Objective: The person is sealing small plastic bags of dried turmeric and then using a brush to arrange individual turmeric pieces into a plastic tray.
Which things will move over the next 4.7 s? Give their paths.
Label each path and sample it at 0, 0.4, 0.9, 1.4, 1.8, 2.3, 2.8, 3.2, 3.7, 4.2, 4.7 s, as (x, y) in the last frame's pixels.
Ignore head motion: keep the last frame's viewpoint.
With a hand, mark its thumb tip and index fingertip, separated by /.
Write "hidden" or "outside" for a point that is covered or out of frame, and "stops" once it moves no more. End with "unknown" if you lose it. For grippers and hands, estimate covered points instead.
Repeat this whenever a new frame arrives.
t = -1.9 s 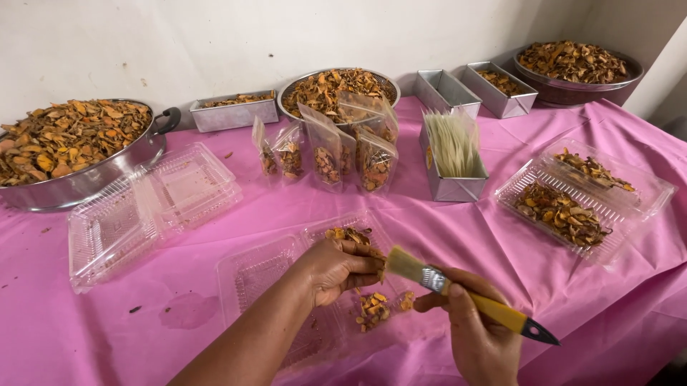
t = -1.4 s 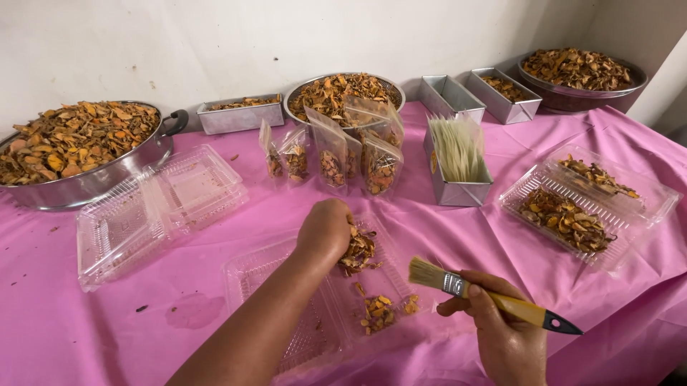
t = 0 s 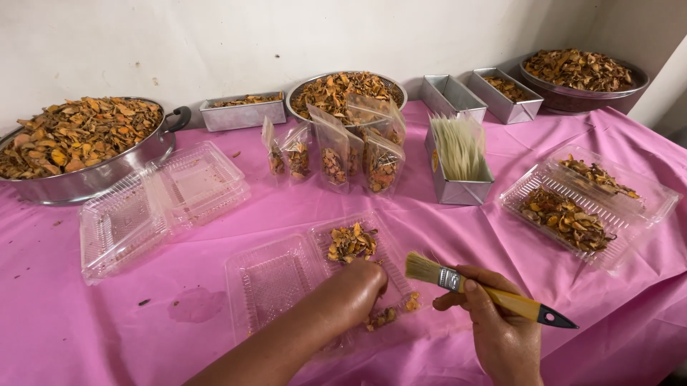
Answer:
yellow-handled paintbrush: (488, 293) (450, 309) (479, 295) (497, 295) (506, 297) (507, 297) (508, 298) (506, 298) (487, 301) (495, 300) (500, 300)
pinch of dried turmeric pieces: hidden (377, 265) (352, 227) hidden hidden hidden hidden hidden hidden hidden hidden
pinch of dried turmeric pieces: (412, 301) (412, 301) (412, 301) (412, 301) (412, 301) (416, 308) (419, 309) (410, 284) (356, 230) hidden hidden
left hand: (369, 298)/(371, 302) (373, 262)/(376, 255) (352, 225)/(356, 227) (381, 292)/(383, 310) (404, 318)/(409, 324) (398, 314)/(404, 314) (407, 317)/(404, 318) (411, 289)/(413, 289) (345, 231)/(362, 215) (395, 303)/(397, 319) (383, 299)/(380, 304)
right hand: (469, 282)/(455, 270) (435, 297)/(422, 283) (458, 284)/(445, 272) (479, 284)/(464, 272) (486, 284)/(473, 272) (490, 284)/(479, 271) (489, 285)/(478, 273) (484, 288)/(471, 274) (467, 291)/(455, 278) (476, 289)/(462, 276) (481, 289)/(467, 276)

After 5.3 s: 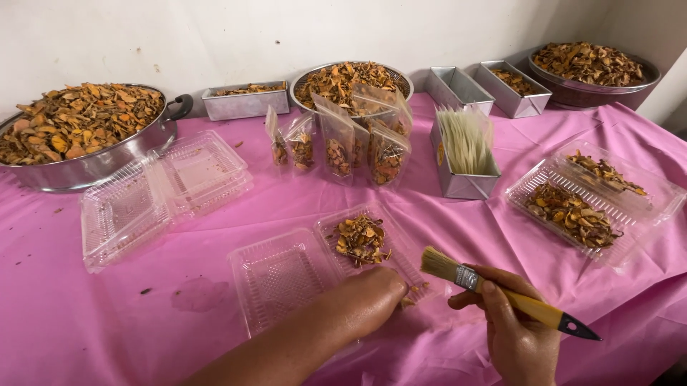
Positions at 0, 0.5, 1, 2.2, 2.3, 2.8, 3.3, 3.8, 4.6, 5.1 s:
yellow-handled paintbrush: (507, 295) (512, 294) (482, 285) (513, 284) (517, 284) (524, 293) (523, 295) (521, 295) (492, 300) (510, 294)
clear plastic clamshell tray: (332, 284) (332, 284) (332, 284) (332, 284) (332, 284) (332, 284) (332, 284) (346, 283) stops
pinch of dried turmeric pieces: hidden (388, 285) (385, 250) (379, 233) hidden hidden hidden hidden hidden hidden
pinch of dried turmeric pieces: hidden hidden (412, 292) (412, 292) (412, 292) (412, 292) (420, 289) (425, 288) (415, 246) (375, 215)
left hand: (399, 292)/(402, 311) (387, 294)/(397, 297) (384, 250)/(385, 237) (365, 234)/(376, 233) (392, 268)/(394, 279) (395, 281)/(401, 284) (402, 293)/(406, 302) (420, 285)/(417, 294) (413, 250)/(417, 248) (360, 222)/(372, 219)
right hand: (488, 283)/(473, 271) (492, 281)/(479, 267) (464, 277)/(449, 261) (495, 271)/(483, 261) (498, 271)/(486, 261) (505, 281)/(493, 267) (503, 282)/(492, 268) (502, 283)/(491, 269) (474, 286)/(461, 276) (489, 280)/(473, 269)

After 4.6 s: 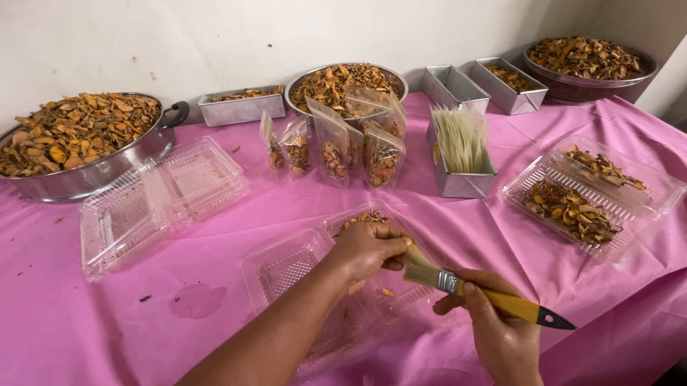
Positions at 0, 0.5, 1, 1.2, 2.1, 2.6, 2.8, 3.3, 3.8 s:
yellow-handled paintbrush: (486, 295) (504, 288) (507, 289) (513, 289) (471, 290) (448, 229) (440, 237) (425, 235) (425, 235)
clear plastic clamshell tray: (343, 282) (343, 282) (343, 282) (339, 276) (343, 267) stops
pinch of dried turmeric pieces: (407, 243) (369, 214) hidden hidden hidden hidden hidden hidden hidden
left hand: (407, 247)/(411, 245) (355, 220)/(367, 217) (385, 290)/(381, 298) (386, 278)/(393, 290) (349, 208)/(362, 203) (290, 199)/(303, 185) (283, 213)/(294, 201) (296, 219)/(295, 220) (291, 208)/(289, 207)
right hand: (468, 282)/(455, 272) (484, 275)/(468, 264) (485, 277)/(471, 264) (490, 276)/(477, 263) (453, 282)/(443, 266) (456, 224)/(459, 218) (451, 229)/(448, 231) (508, 177)/(504, 173) (496, 119)/(494, 128)

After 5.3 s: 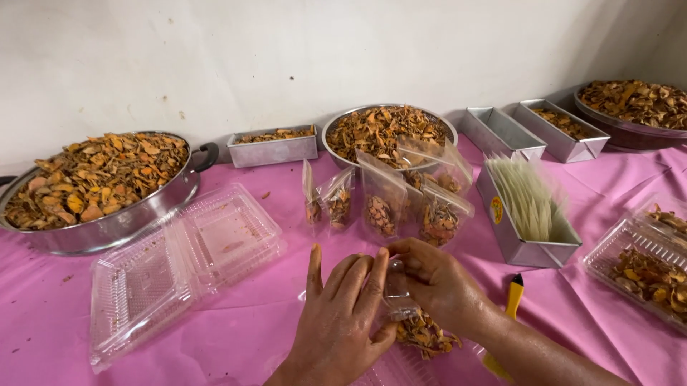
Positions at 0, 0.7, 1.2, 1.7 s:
small clear zip bag: (384, 289) (382, 294) (383, 291) (373, 280)
pinch of dried turmeric pieces: hidden (414, 304) (419, 281) (420, 295)
left hand: (394, 320)/(382, 251) (380, 323)/(377, 251) (392, 320)/(381, 251) (398, 312)/(338, 230)
right hand: (389, 285)/(375, 263) (409, 313)/(404, 310) (419, 280)/(409, 269) (415, 312)/(411, 288)

